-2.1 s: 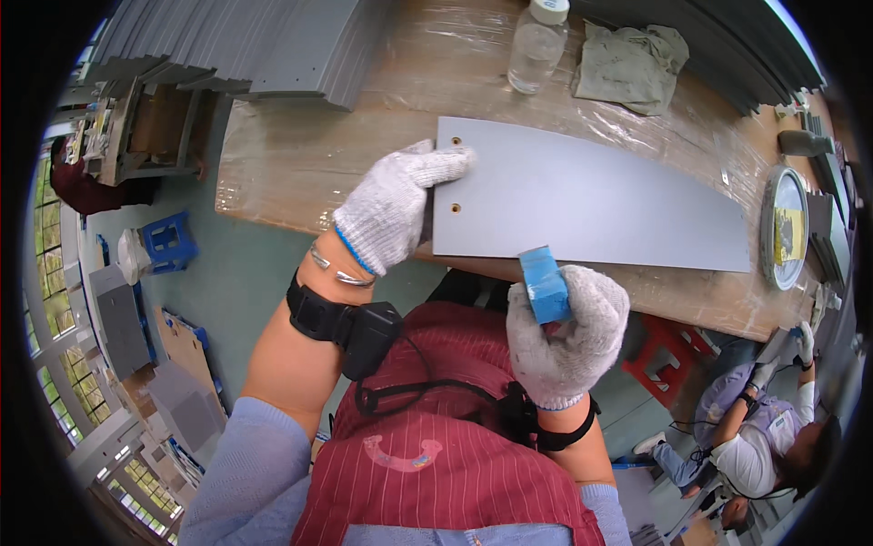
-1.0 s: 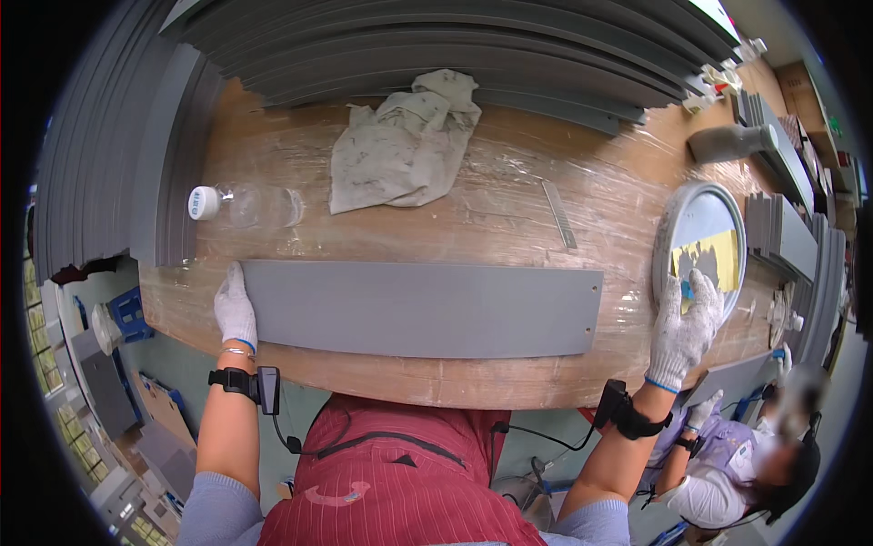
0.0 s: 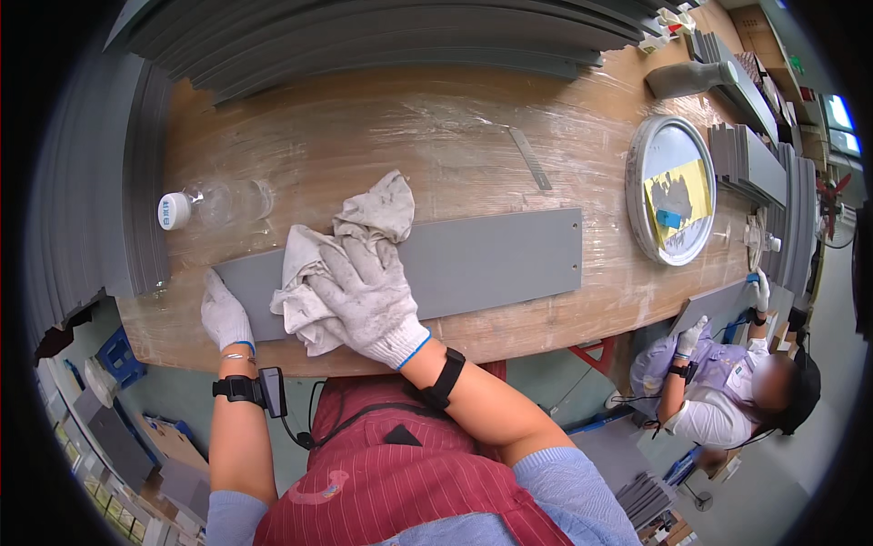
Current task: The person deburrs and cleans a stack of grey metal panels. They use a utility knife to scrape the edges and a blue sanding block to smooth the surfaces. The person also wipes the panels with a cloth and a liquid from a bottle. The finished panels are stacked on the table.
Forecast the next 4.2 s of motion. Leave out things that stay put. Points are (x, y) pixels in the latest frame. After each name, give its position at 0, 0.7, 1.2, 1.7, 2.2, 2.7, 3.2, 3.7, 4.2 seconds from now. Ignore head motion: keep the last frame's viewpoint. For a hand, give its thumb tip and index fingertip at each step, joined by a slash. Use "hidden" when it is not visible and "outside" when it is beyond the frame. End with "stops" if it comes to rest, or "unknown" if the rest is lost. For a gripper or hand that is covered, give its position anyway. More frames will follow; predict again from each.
grey panel: (416, 270) (410, 263) (391, 269) (361, 281) (391, 269) (387, 270) (352, 285) (377, 290) (346, 290)
off-white wiping cloth: (341, 259) (608, 291) (308, 252) (233, 315) (530, 272) (606, 251) (401, 276) (553, 203) (599, 243)
left hand: (207, 267)/(219, 284) (210, 272)/(235, 279) (218, 278)/(253, 288) (198, 291)/(229, 282) (239, 299)/(238, 276) (178, 340)/(174, 332) (186, 379)/(183, 332) (203, 353)/(202, 323) (181, 349)/(191, 316)
right hand: (333, 315)/(324, 273) (622, 286)/(619, 261) (305, 278)/(310, 227) (244, 344)/(222, 325) (530, 289)/(540, 273) (622, 238)/(610, 215) (405, 335)/(403, 287) (536, 220)/(557, 193) (577, 238)/(596, 179)

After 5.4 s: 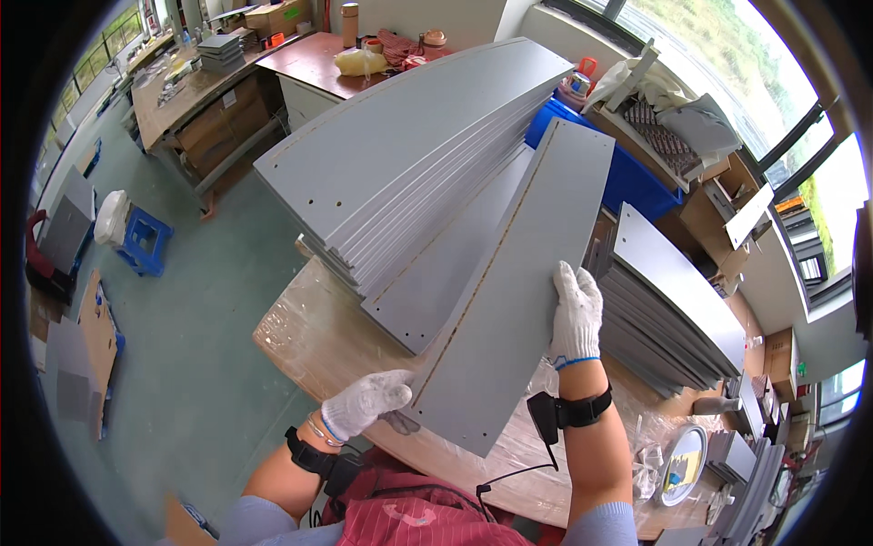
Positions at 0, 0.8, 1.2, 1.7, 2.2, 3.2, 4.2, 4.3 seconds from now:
grey panel: (516, 280) (471, 239) (475, 235) (470, 254) stops
grey panel: (682, 284) (682, 284) (682, 284) (682, 284) (682, 284) (653, 433) (516, 444) (515, 443)
utility knife blade: (637, 430) (637, 430) (637, 430) (637, 430) (637, 430) (666, 472) (620, 457) (617, 460)
left hand: (411, 390)/(426, 384) (366, 317)/(359, 320) (365, 311)/(351, 316) (346, 328)/(355, 338) (587, 232)/(574, 221) (487, 392)/(483, 354) (442, 400)/(431, 389) (442, 401)/(433, 388)
right hand: (561, 266)/(552, 265) (505, 249)/(513, 250) (467, 263)/(506, 265) (437, 420)/(436, 414) (564, 464)/(555, 463) (664, 477)/(660, 473) (620, 462)/(626, 454) (615, 464)/(622, 456)

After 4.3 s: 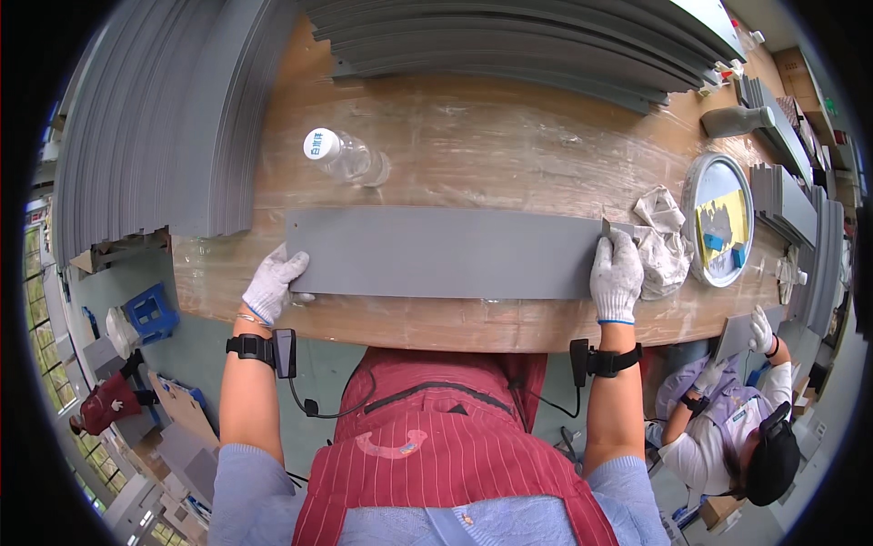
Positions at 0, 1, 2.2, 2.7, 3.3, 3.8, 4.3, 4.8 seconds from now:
grey panel: (447, 251) (456, 255) (463, 249) (472, 245) (468, 250) (463, 258) (449, 248) (472, 242)
utility knife blade: (607, 231) (542, 233) (355, 234) (395, 223) (328, 241) (581, 240) (535, 218) (327, 216)
left hand: (302, 254)/(306, 242) (320, 269)/(317, 241) (326, 267)/(326, 240) (329, 267)/(329, 239) (328, 269)/(326, 239) (311, 271)/(311, 240) (306, 279)/(313, 236) (318, 285)/(327, 232)
right hand: (607, 237)/(614, 222) (522, 247)/(531, 224) (365, 251)/(360, 225) (387, 241)/(386, 217) (336, 261)/(331, 238) (575, 251)/(588, 236) (527, 232)/(533, 210) (326, 233)/(317, 211)

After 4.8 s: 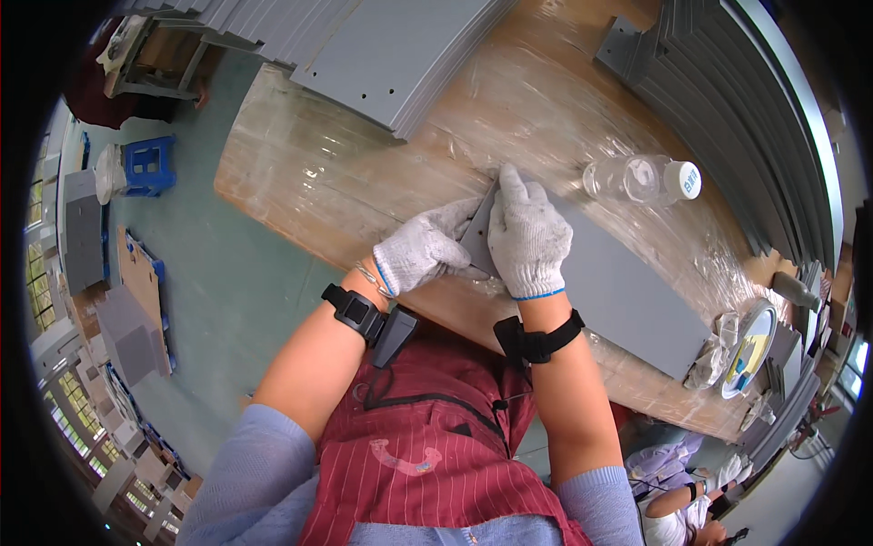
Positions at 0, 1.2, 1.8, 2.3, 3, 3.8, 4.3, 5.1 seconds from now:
grey panel: (607, 284) (588, 273) (598, 279) (595, 291) (607, 299) (569, 288) (572, 288) (583, 286)
utility knife blade: (496, 182) (451, 262) (611, 274) (647, 381) (650, 347) (648, 329) (640, 333) (565, 302)
left hand: (467, 259)/(491, 200) (439, 177)/(493, 204) (431, 174)/(477, 198) (456, 223)/(467, 203) (453, 244)/(479, 212) (447, 204)/(449, 186) (448, 203)/(450, 187) (466, 209)/(466, 192)
right hand: (502, 205)/(507, 175) (476, 273)/(474, 250) (604, 291)/(617, 277) (643, 387)/(639, 383) (655, 355)/(649, 346) (639, 336)/(654, 329) (626, 338)/(642, 331) (567, 319)/(580, 307)

